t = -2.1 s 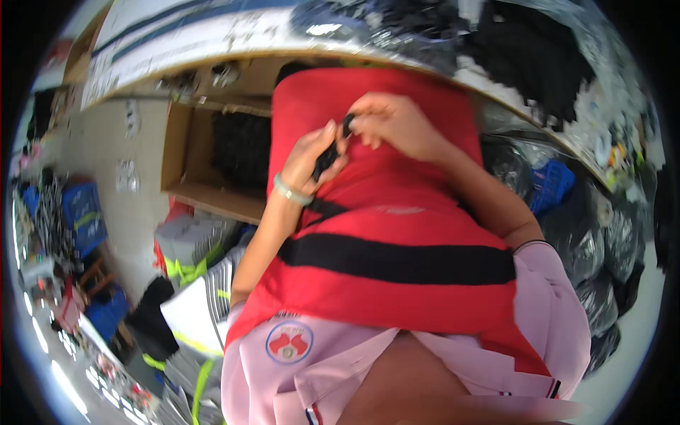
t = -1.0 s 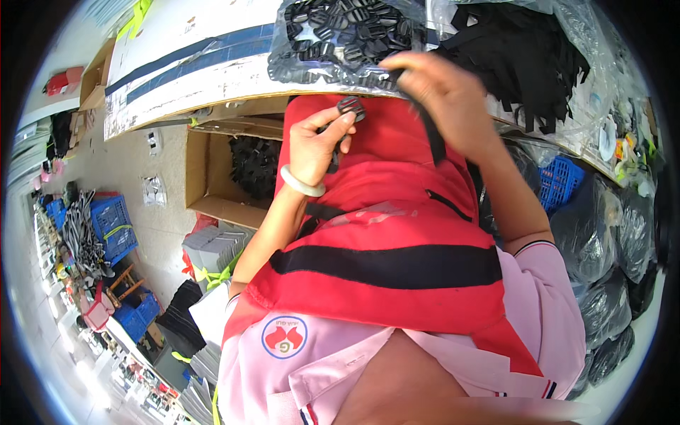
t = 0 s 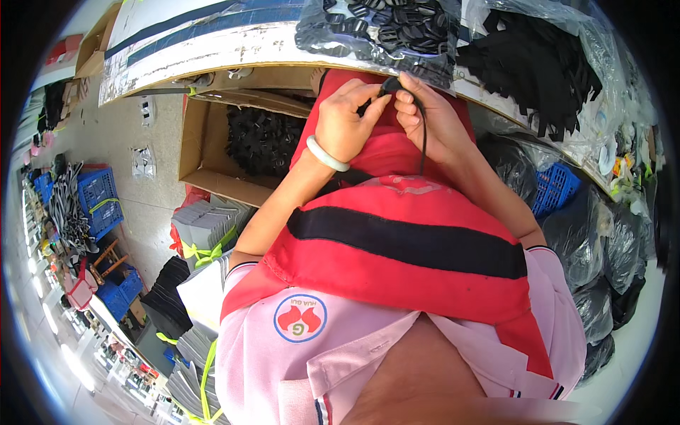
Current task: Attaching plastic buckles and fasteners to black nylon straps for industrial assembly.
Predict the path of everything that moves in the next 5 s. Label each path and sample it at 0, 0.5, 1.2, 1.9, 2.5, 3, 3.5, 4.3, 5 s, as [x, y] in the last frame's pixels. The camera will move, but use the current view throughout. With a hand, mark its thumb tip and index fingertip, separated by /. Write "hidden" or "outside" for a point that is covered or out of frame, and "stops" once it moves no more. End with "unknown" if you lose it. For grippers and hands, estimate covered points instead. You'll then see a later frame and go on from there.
black plastic buckle: [390, 85] [347, 97] [355, 96] [353, 108] [354, 124] [345, 144] hidden hidden hidden
black nylon strap: [421, 119] [376, 124] [364, 93] [353, 124] [354, 136] [339, 123] hidden hidden hidden
black plastic buckle: hidden hidden hidden hidden hidden hidden hidden [357, 139] [352, 118]
handful of black buckles: hidden hidden [334, 134] hidden hidden hidden hidden [343, 155] [342, 143]
left hand: [384, 102]/[384, 91] [347, 113]/[345, 105] [346, 93]/[353, 93] [343, 111]/[345, 100] [346, 130]/[349, 119] [333, 152]/[336, 142] [296, 126]/[293, 105] [344, 113]/[354, 120] [344, 120]/[356, 126]
right hand: [407, 75]/[400, 83] [355, 87]/[351, 77] [368, 95]/[364, 89] [365, 99]/[360, 104] [365, 114]/[361, 123] [345, 111]/[344, 108] [317, 142]/[313, 141] [355, 130]/[356, 131] [425, 78]/[420, 70]

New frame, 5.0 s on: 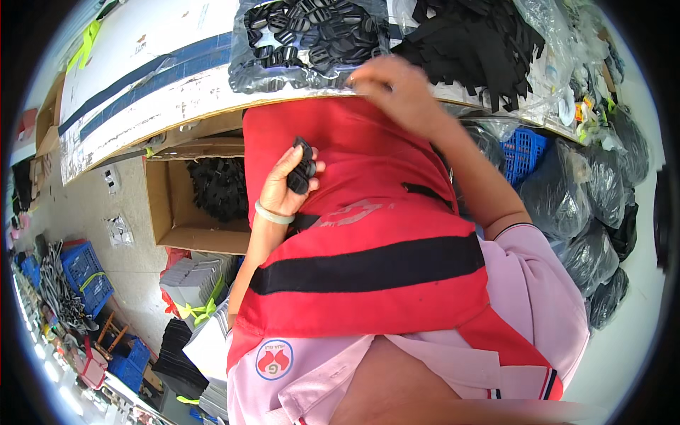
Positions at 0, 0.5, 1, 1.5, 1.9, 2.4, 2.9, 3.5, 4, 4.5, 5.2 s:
black plastic buckle: [303, 148] [302, 130] [303, 123] [301, 128] [306, 136] [313, 135] [303, 129] [301, 143] [306, 157] [292, 173] [194, 208]
black nylon strap: hidden [379, 106] [350, 156] [354, 145] [345, 150] [311, 122] [321, 145] [302, 152] [306, 148] [287, 157] [197, 204]
handful of black buckles: [300, 175] [293, 168] [281, 152] [281, 155] [289, 160] [298, 165] [281, 154] hidden hidden hidden hidden
left hand: [296, 152]/[309, 155] [301, 136]/[308, 143] [302, 138]/[301, 131] [304, 142]/[299, 133] [304, 147]/[300, 138] [303, 135]/[307, 129] [299, 137]/[299, 129] [294, 151]/[293, 140] [296, 162]/[296, 152] [280, 177]/[281, 166] [194, 219]/[193, 209]
right hand: [366, 88]/[359, 81] [355, 75]/[351, 73] [315, 131]/[319, 143] [315, 123]/[319, 137] [311, 125]/[309, 130] [315, 119]/[310, 115] [319, 135]/[324, 139] [312, 133]/[309, 139] [312, 129]/[313, 131] [291, 136]/[291, 135] [274, 168]/[270, 163]

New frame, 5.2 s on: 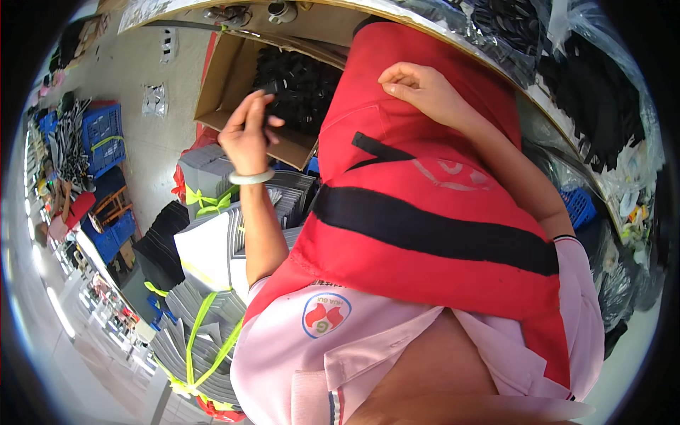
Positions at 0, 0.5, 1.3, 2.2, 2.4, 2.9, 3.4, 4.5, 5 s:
black plastic buckle: hidden [408, 83] [431, 82] [426, 65] [424, 73] [422, 78] [429, 82] [429, 121] [350, 109]
black nylon strap: hidden hidden hidden [471, 107] [451, 106] [435, 79] [433, 103] [425, 109] [349, 94]
handful of black buckles: hidden [372, 102] [407, 106] hidden hidden [399, 103] hidden hidden hidden
left hand: [267, 99]/[270, 89] [375, 68]/[393, 73] [423, 77]/[430, 84] [423, 77]/[423, 66] [418, 84]/[421, 73] [415, 74]/[420, 80] [425, 88]/[425, 79] [418, 123]/[424, 116] [337, 114]/[338, 103]
right hand: [384, 88]/[380, 82] [417, 89]/[414, 92] [565, 41]/[565, 37] [445, 64]/[437, 76] [439, 69]/[431, 74] [445, 79]/[442, 72] [438, 92]/[439, 94] [433, 103]/[433, 105] [400, 96]/[398, 87]

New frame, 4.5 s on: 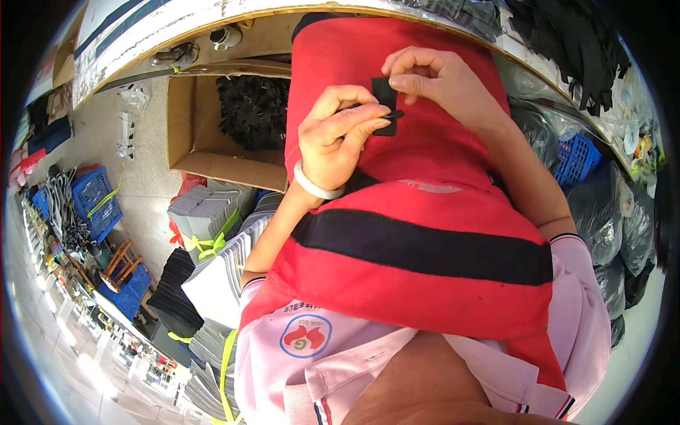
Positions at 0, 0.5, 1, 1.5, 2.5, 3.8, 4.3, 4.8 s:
black plastic buckle: [391, 114] [299, 125] hidden hidden hidden hidden hidden hidden
black nylon strap: [384, 101] [293, 109] hidden hidden hidden hidden hidden hidden
black plastic buckle: hidden hidden [350, 105] [395, 98] [375, 51] [370, 64] [367, 62] [378, 78]
black nylon strap: hidden hidden hidden hidden [431, 103] [406, 96] [388, 89] [379, 99]
handful of black buckles: hidden hidden [338, 119] [371, 134] [363, 109] [341, 107] [352, 103] hidden
left hand: [379, 119]/[383, 110] [287, 136]/[284, 123] [368, 121]/[347, 63] [378, 98]/[391, 116] [375, 70]/[381, 63] [353, 67]/[365, 63] [358, 63]/[362, 57] [370, 88]/[370, 72]
right hand: [391, 91]/[392, 93] [351, 94]/[347, 84] [362, 107]/[365, 111] [416, 98]/[407, 85] [402, 62]/[394, 80] [388, 60]/[375, 63] [395, 76]/[396, 84] [394, 64]/[387, 76]

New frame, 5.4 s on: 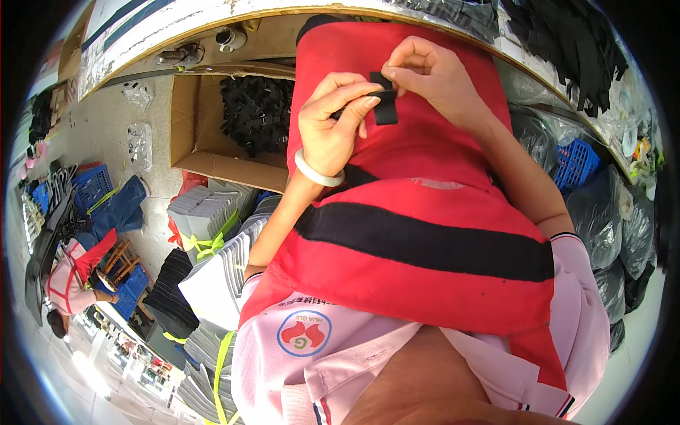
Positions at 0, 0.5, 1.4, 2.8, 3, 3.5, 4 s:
black plastic buckle: hidden hidden [404, 93] [403, 54] [405, 66] [393, 58] [398, 66]
black nylon strap: hidden hidden hidden [438, 93] [434, 91] [421, 61] [401, 79]
left hand: [370, 103]/[377, 91] [309, 136]/[282, 84] [399, 93]/[403, 103] [399, 72]/[402, 59] [399, 77]/[402, 66] [388, 58]/[393, 57] [393, 74]/[394, 61]
right hand: [388, 72]/[388, 71] [359, 108]/[351, 105] [447, 70]/[446, 69] [422, 53]/[410, 59] [420, 56]/[407, 61] [437, 62]/[434, 65] [413, 66]/[411, 77]

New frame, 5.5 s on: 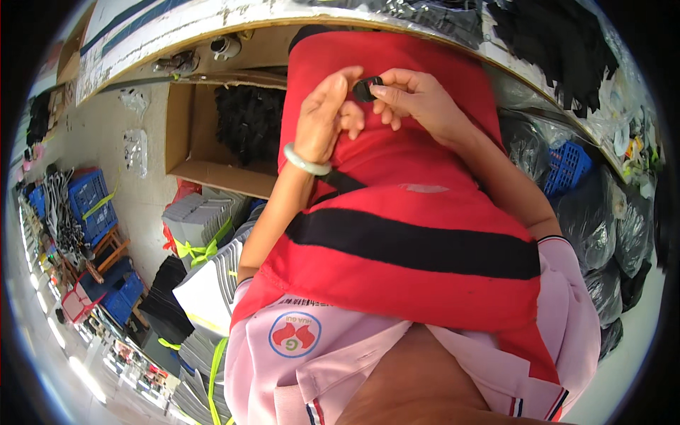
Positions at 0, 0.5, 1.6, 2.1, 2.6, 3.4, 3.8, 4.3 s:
black plastic buckle: [368, 89] [376, 105] [380, 108] [381, 105] [389, 103] [390, 76] [383, 82] [365, 71]
black nylon strap: hidden hidden hidden hidden [569, 96] [423, 113] [396, 100] [384, 73]
left hand: [345, 83]/[359, 76] [376, 109]/[379, 110] [378, 109]/[381, 110] [379, 109]/[382, 109] [386, 105]/[388, 103] [387, 90]/[390, 78] [375, 90]/[377, 77] [359, 75]/[362, 68]
right hand: [375, 93]/[373, 102] [482, 70]/[482, 64] [540, 53]/[554, 43] [564, 84]/[567, 81] [573, 77]/[572, 68] [411, 86]/[406, 97] [394, 69]/[386, 74] [398, 73]/[403, 81]

